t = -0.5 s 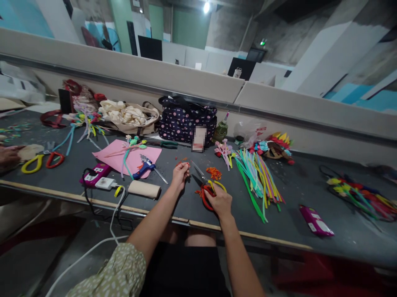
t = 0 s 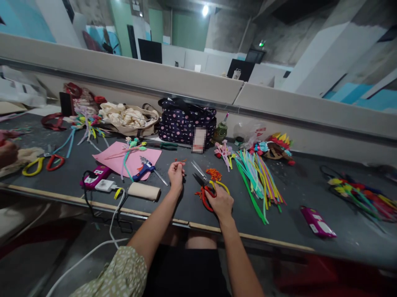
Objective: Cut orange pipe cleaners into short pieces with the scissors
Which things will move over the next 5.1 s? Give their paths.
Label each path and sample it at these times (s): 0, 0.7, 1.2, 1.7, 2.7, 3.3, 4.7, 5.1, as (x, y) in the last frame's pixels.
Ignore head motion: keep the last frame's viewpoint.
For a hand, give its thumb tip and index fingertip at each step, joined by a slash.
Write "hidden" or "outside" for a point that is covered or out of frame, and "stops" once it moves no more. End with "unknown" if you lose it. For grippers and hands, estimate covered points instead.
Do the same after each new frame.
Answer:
left hand: (181, 164)/(181, 165) (186, 165)/(185, 166) (188, 166)/(185, 163) (187, 165)/(184, 163) (190, 167)/(187, 163) stops

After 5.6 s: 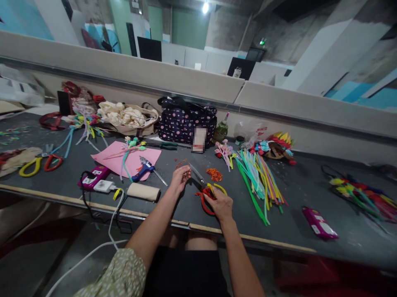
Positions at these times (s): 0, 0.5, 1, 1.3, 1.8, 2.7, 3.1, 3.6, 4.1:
scissors with red and yellow handles: (206, 188) (207, 189) (207, 188) (207, 188) (207, 188) (207, 188) (209, 184) (201, 183) (217, 194)
left hand: (190, 168)/(189, 167) (190, 168)/(189, 168) (189, 168)/(188, 168) (189, 168)/(188, 168) (190, 168)/(189, 169) (190, 168)/(189, 168) (184, 171)/(182, 170) (185, 174)/(183, 173) (181, 177)/(183, 176)
right hand: (206, 194)/(211, 187) (206, 194)/(211, 186) (206, 194)/(212, 185) (206, 194)/(212, 185) (206, 194)/(210, 186) (207, 193)/(212, 185) (206, 189)/(212, 182) (198, 187)/(206, 183) (215, 200)/(222, 197)

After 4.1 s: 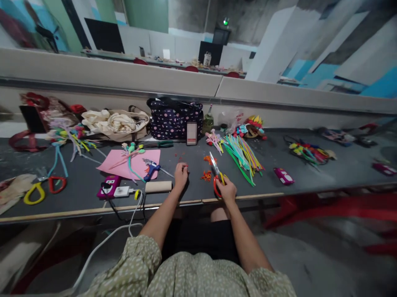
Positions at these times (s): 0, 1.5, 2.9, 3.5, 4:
scissors with red and yellow handles: (217, 174) (235, 179) stops
left hand: (187, 168)/(188, 167) (216, 162)/(216, 158) (201, 162)/(200, 163) stops
right hand: (217, 179)/(220, 176) (235, 177)/(229, 175) stops

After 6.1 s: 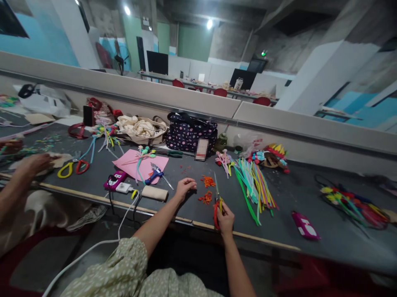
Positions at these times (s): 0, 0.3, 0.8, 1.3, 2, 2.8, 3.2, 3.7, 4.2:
scissors with red and yellow handles: hidden (217, 201) (217, 203) (218, 202) (208, 203) (205, 201) (205, 201) (205, 200) (204, 194)
short orange pipe cleaner: (195, 184) (194, 185) (193, 186) (192, 186) (189, 183) (189, 182) (189, 182) (189, 182) (187, 177)
left hand: (195, 183)/(194, 182) (194, 183)/(193, 182) (193, 183)/(191, 182) (194, 186)/(192, 182) (188, 181)/(188, 178) (189, 181)/(189, 178) (189, 182)/(189, 179) (189, 182)/(188, 179) (187, 176)/(186, 173)

